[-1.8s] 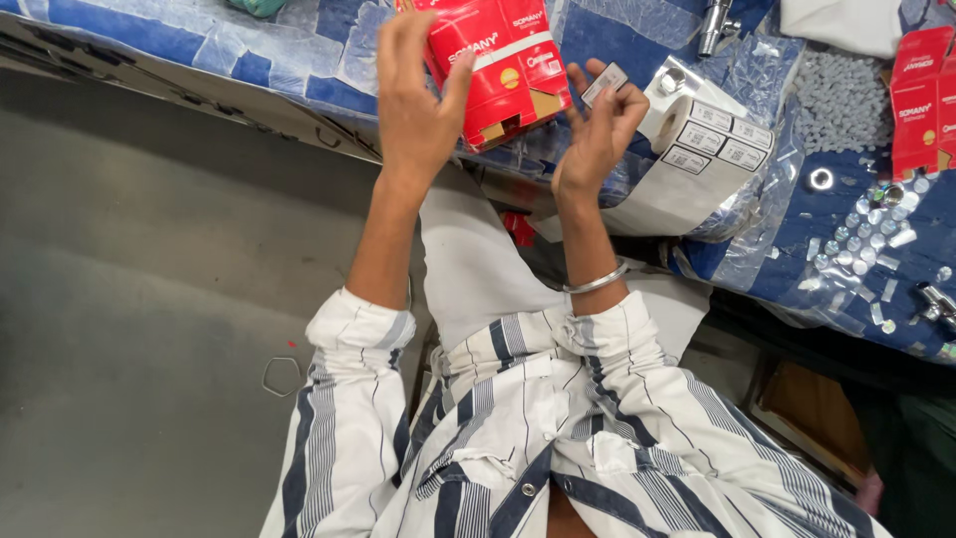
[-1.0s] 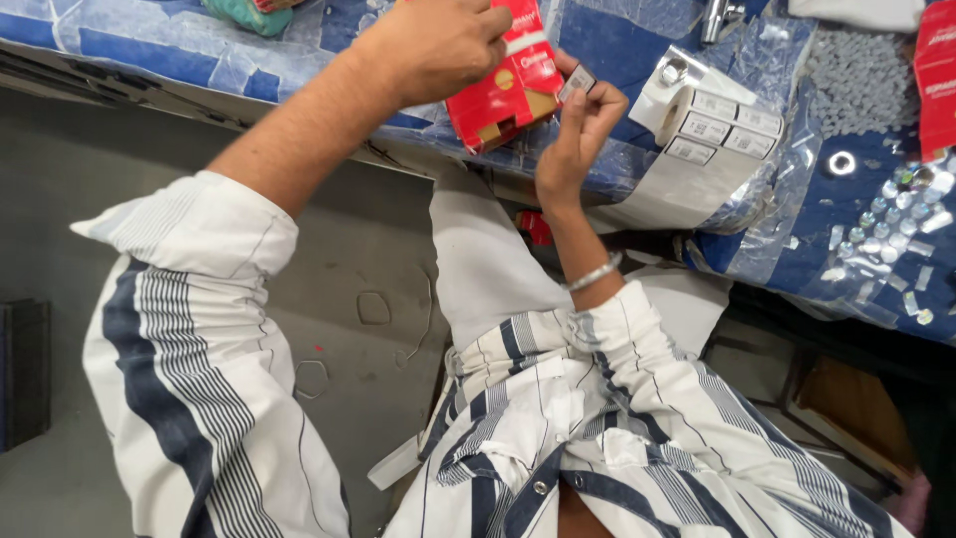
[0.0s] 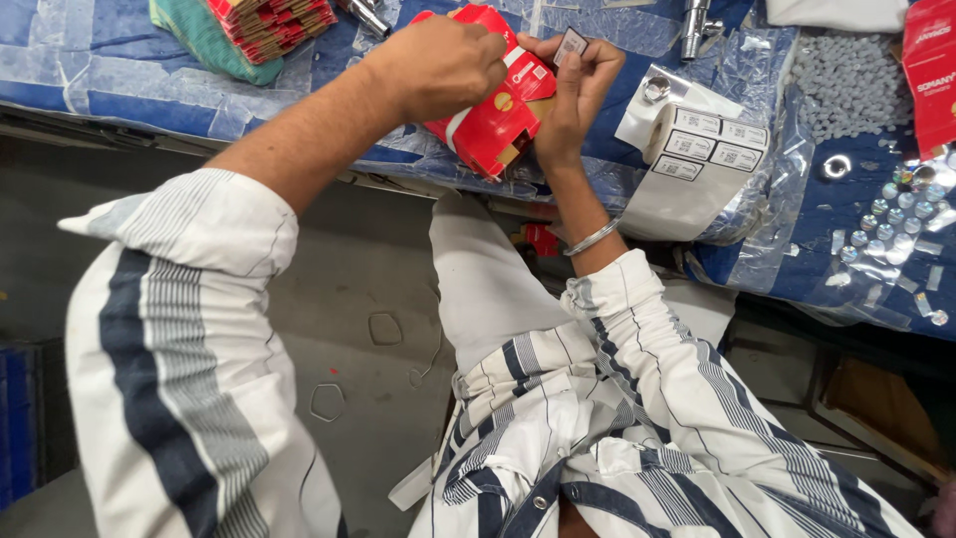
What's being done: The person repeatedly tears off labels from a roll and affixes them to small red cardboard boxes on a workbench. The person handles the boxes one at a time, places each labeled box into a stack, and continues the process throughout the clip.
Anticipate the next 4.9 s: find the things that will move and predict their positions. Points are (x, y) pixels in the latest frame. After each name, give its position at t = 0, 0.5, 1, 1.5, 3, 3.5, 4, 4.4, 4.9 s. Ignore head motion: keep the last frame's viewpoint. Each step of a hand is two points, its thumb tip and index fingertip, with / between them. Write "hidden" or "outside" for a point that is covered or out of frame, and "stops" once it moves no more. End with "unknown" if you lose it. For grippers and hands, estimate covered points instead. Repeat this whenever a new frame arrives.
bundle of flat red boxes: (485, 93) (483, 92) (474, 100) (472, 99) (468, 102) (468, 94) (459, 102) (451, 105) (463, 131)
white binding strap: (508, 60) (507, 59) (457, 147) (449, 137) (476, 102) (481, 95) (474, 102) stops
small white printed label: (569, 48) (566, 44) (559, 44) (556, 30) (473, 147) (478, 137) (492, 125) (501, 119) (519, 56)
left hand: (476, 85)/(473, 76) (459, 91)/(457, 88) (484, 94)/(476, 89) (490, 90)/(486, 76) (499, 8)/(502, 7) (489, 10)/(485, 16) (486, 20)/(487, 22) (462, 76)/(477, 49) (461, 122)/(427, 66)
right hand: (579, 55)/(578, 55) (571, 50)/(571, 48) (562, 45)/(565, 45) (558, 36)/(564, 34) (470, 147)/(485, 148) (479, 136)/(492, 137) (492, 128)/(506, 125) (503, 123)/(514, 126) (519, 76)/(528, 60)

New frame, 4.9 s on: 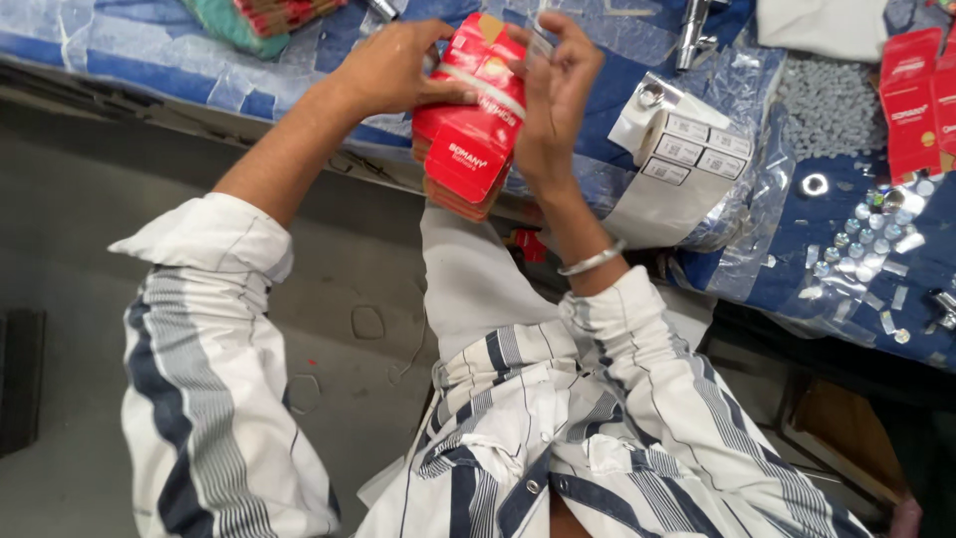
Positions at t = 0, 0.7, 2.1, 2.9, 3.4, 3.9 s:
bundle of flat red boxes: (475, 112) (431, 92) (474, 96) (488, 93) (495, 94) (488, 101)
white binding strap: (484, 90) (433, 62) (487, 64) (482, 53) (506, 58) (479, 66)
small white printed label: (541, 42) (570, 54) (565, 33) (573, 18) (568, 26) (559, 22)
left hand: (472, 103)/(443, 46) (409, 39)/(395, 73) outside/(434, 20) (466, 33)/outside (494, 30)/outside (394, 44)/(388, 36)
right hand: (539, 61)/(548, 48) (571, 60)/(578, 52) (565, 44)/(572, 38) (575, 28)/(578, 24) (570, 40)/(575, 33) (562, 31)/(567, 29)

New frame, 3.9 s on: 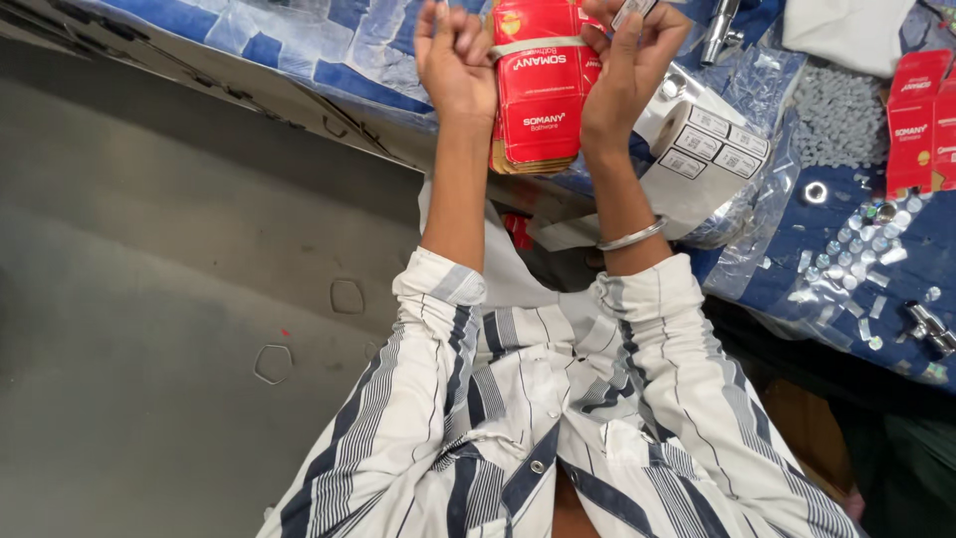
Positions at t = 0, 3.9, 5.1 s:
bundle of flat red boxes: (538, 82) hidden (508, 26)
white binding strap: (535, 45) hidden (301, 74)
left hand: (440, 8)/outside (226, 8)/(258, 35) (238, 85)/(280, 99)

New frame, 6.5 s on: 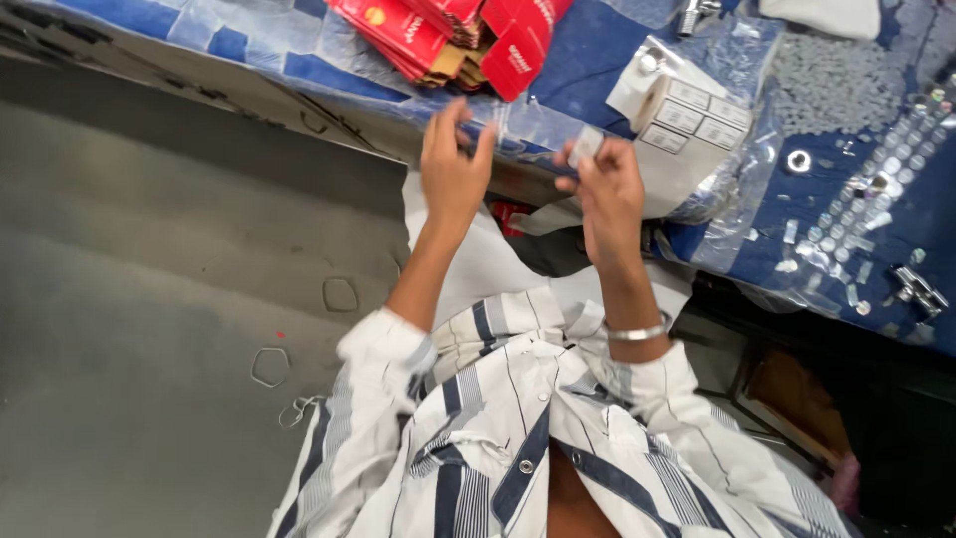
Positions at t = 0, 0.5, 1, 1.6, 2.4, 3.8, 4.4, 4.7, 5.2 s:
bundle of flat red boxes: (426, 33) (426, 33) (426, 33) (426, 33) (426, 33) (426, 33) (426, 33) (426, 33) outside
small white printed label: (586, 146) (609, 229) (582, 170) (550, 127) (543, 132) (546, 120) hidden hidden hidden
flat red cardboard box: (518, 48) (533, 39) (583, 91) (573, 71) (563, 71) (540, 77) (623, 206) hidden hidden
left hand: (488, 134)/(461, 110) (535, 91)/(517, 86) (526, 171)/(540, 148) (530, 111)/(530, 104) (533, 101)/(526, 98) (537, 116)/(519, 97) (540, 282)/(543, 259) (446, 147)/(409, 71) (494, 40)/outside
right hand: (587, 159)/(596, 155) (606, 239)/(616, 229) (583, 193)/(597, 180) (556, 134)/(572, 125) (544, 138)/(564, 131) (560, 90)/(575, 68) (647, 260)/(647, 245) (777, 196)/(775, 181) (603, 252)/(602, 233)

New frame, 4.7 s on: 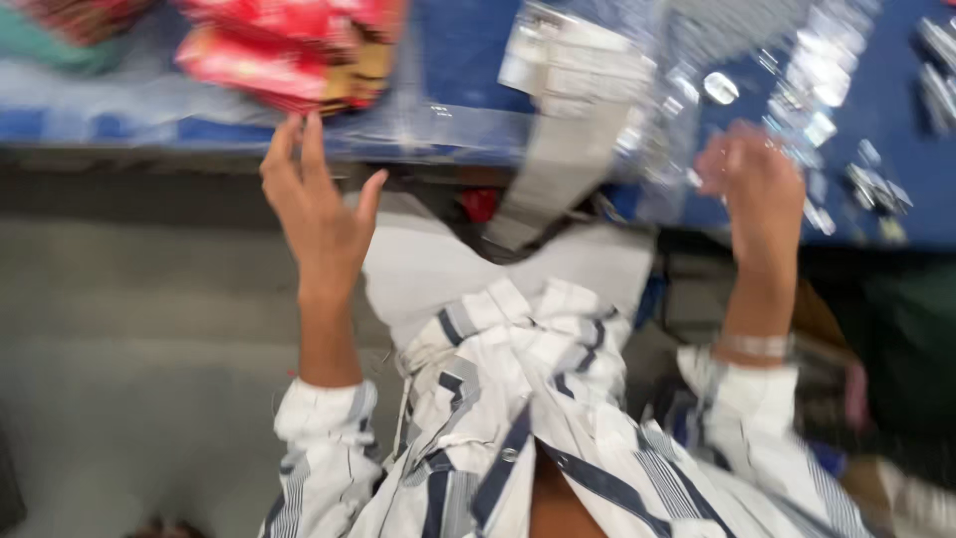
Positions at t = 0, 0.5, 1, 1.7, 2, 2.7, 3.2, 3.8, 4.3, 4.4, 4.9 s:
bundle of flat red boxes: (291, 52) (381, 17) outside outside stops
flat red cardboard box: hidden hidden hidden hidden outside (444, 84) (429, 71) (416, 82) (425, 63) (430, 71) (445, 61)
left hand: (380, 183)/(312, 127) (411, 54)/outside outside outside outside (458, 22)/(461, 14) (546, 102)/(567, 48) (458, 132)/(420, 70) (403, 99)/(406, 102) (406, 102)/(405, 104) (440, 76)/(448, 54)
right hand: (732, 148)/(730, 131) (571, 243)/(567, 223) (564, 256)/(561, 235) (570, 292)/(571, 273) (584, 258)/(588, 242) (563, 113)/(577, 83) (573, 99)/(574, 81) (576, 99)/(586, 88) (572, 103)/(583, 92) stops

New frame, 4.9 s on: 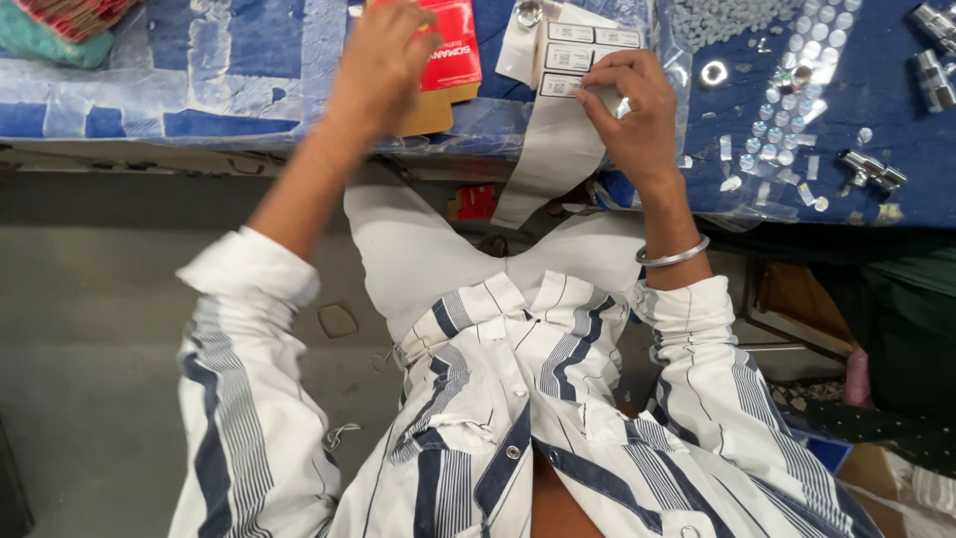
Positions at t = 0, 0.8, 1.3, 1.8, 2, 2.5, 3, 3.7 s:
flat red cardboard box: (436, 52) (423, 45) (423, 45) (449, 45) (444, 55) (435, 65) (427, 50) (406, 59)
small white printed label: (560, 85) (574, 44) (567, 32) (568, 147) (550, 143) (470, 161) (398, 116) (370, 125)
roll of white labels: (587, 52) (589, 31) (579, 22) (596, 52) stops
left hand: (432, 68)/(438, 45) (563, 75)/(573, 15) (572, 53)/(567, 33) (471, 50)/outside (439, 41)/outside (396, 107)/(397, 80) (392, 93)/(394, 90) (382, 107)/(372, 103)
right hand: (579, 94)/(589, 82) (585, 65)/(604, 25) (586, 44)/(593, 26) (593, 154)/(599, 143) (581, 148)/(587, 135) (500, 159)/(511, 143) (422, 106)/(439, 106) (427, 101)/(449, 62)

